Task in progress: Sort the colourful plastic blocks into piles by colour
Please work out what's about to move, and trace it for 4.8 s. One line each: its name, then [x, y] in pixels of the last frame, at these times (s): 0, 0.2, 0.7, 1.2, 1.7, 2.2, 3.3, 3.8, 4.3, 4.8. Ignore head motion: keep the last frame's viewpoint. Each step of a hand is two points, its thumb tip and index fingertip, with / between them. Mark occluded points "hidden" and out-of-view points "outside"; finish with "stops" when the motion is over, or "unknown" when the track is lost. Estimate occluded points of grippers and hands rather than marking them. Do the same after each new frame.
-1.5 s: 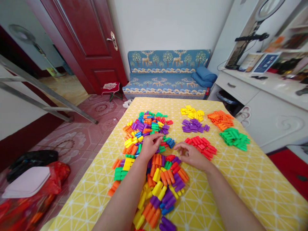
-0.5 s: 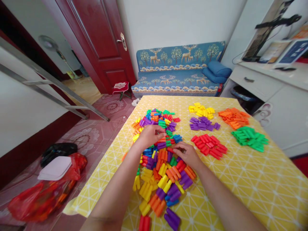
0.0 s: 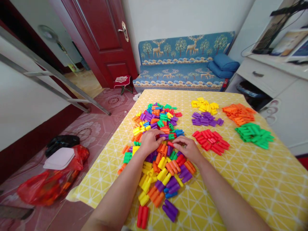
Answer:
green plastic block: [172, 137] [172, 137] [171, 135] [172, 135] [177, 137] [177, 134] hidden hidden hidden hidden
purple plastic block: [164, 136] [163, 138] [162, 140] [165, 141] [167, 146] [174, 145] hidden hidden hidden [212, 129]
pile of red blocks: [211, 141] [211, 141] [211, 141] [211, 141] [211, 141] [211, 141] [211, 141] [211, 141] [207, 140] [217, 146]
left hand: [165, 139]/[166, 135] [165, 138]/[166, 135] [164, 136]/[165, 133] [166, 138]/[166, 135] [169, 142]/[171, 140] [160, 132]/[158, 127] [167, 138]/[169, 138] stops
right hand: [174, 144]/[173, 144] [174, 144]/[173, 144] [174, 144]/[173, 144] [174, 144]/[175, 138] [175, 141]/[175, 136] [176, 140]/[180, 125] unknown

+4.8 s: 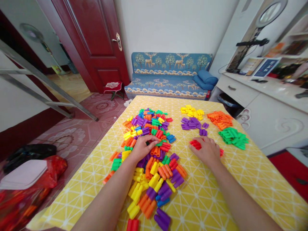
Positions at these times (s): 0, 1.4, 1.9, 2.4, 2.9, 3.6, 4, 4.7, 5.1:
pile of red blocks: [205, 148] [210, 153] stops
purple plastic block: [165, 124] [165, 124] [169, 127] [164, 139] [170, 137] [166, 141] [164, 143] hidden hidden
purple plastic block: hidden hidden hidden [157, 138] [154, 137] [155, 137] [154, 136] [155, 137] [181, 121]
left hand: [158, 142]/[160, 142] [158, 141]/[160, 141] [158, 141]/[159, 141] [158, 141]/[159, 133] [154, 138]/[155, 136] [155, 139]/[156, 135] [154, 138]/[155, 134] [155, 139]/[155, 135] [157, 141]/[158, 136]
right hand: [192, 145]/[194, 140] [163, 126]/[167, 120] [169, 131]/[169, 127] [159, 144]/[159, 137] [164, 140]/[165, 139] [164, 143]/[162, 140] [163, 145]/[161, 141] [160, 144]/[160, 139] [180, 124]/[181, 121]

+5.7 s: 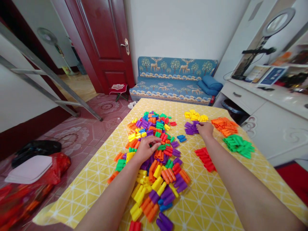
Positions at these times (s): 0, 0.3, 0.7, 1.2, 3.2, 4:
right hand: [196, 124]/[195, 125] [192, 125]/[190, 123] [178, 140]/[171, 136] [169, 142]/[165, 132] [253, 148]/[252, 150] [266, 151]/[259, 143]

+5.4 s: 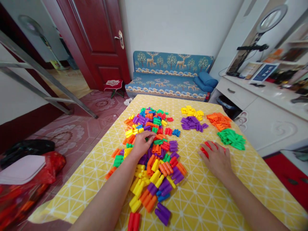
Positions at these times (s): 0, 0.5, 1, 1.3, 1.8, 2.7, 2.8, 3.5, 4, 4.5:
pile of red blocks: [211, 153] [219, 154] stops
blue plastic block: [177, 133] [177, 133] [177, 133] [177, 133] [169, 129] [219, 141] [218, 145] [244, 152] [244, 160] [245, 160]
left hand: [154, 136]/[157, 136] [155, 136]/[158, 136] [160, 143]/[162, 134] [160, 143]/[162, 136] [156, 138]/[160, 137] stops
right hand: [202, 150]/[202, 145] [160, 144]/[160, 134] [164, 145]/[162, 137] [165, 143]/[165, 134] [170, 133]/[167, 127] [221, 141]/[220, 136] [221, 145]/[220, 139] [247, 155]/[246, 148] [240, 158]/[242, 156] [171, 149]/[171, 139]

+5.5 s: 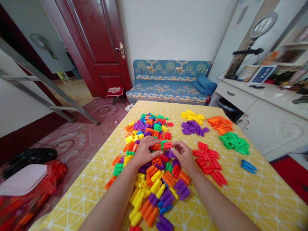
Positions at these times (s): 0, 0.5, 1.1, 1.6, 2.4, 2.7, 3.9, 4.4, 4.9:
red plastic block: [167, 145] [167, 147] [167, 148] [201, 145] stops
green plastic block: [163, 145] [164, 144] [160, 145] [159, 145] [167, 145] [178, 142] hidden hidden hidden
left hand: [162, 152]/[163, 142] [162, 152]/[165, 145] [160, 149]/[162, 142] [158, 148]/[160, 141] [160, 149]/[162, 140] [160, 149]/[162, 145] [158, 145]/[163, 143] [158, 145]/[163, 139] [160, 149]/[160, 140]
right hand: [172, 148]/[172, 146] [169, 147]/[173, 148] [169, 148]/[167, 146] [204, 144]/[203, 143] [169, 151]/[165, 146] [176, 146]/[177, 140] unknown

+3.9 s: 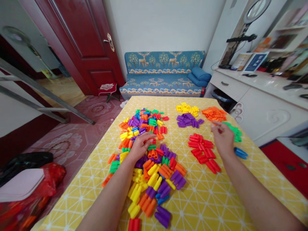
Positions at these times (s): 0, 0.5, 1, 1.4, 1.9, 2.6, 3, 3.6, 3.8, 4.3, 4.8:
orange plastic block: [150, 142] [152, 140] [155, 138] [157, 140] [158, 142] [158, 141] [195, 115] [217, 114] hidden hidden hidden
left hand: [153, 140]/[158, 137] [153, 140]/[158, 134] [156, 143]/[155, 134] [157, 144]/[157, 136] [157, 143]/[159, 139] [157, 143]/[158, 138] [155, 142]/[158, 138] [155, 142]/[157, 139] [156, 141]/[157, 139] [150, 138]/[153, 134] [152, 141]/[153, 131]

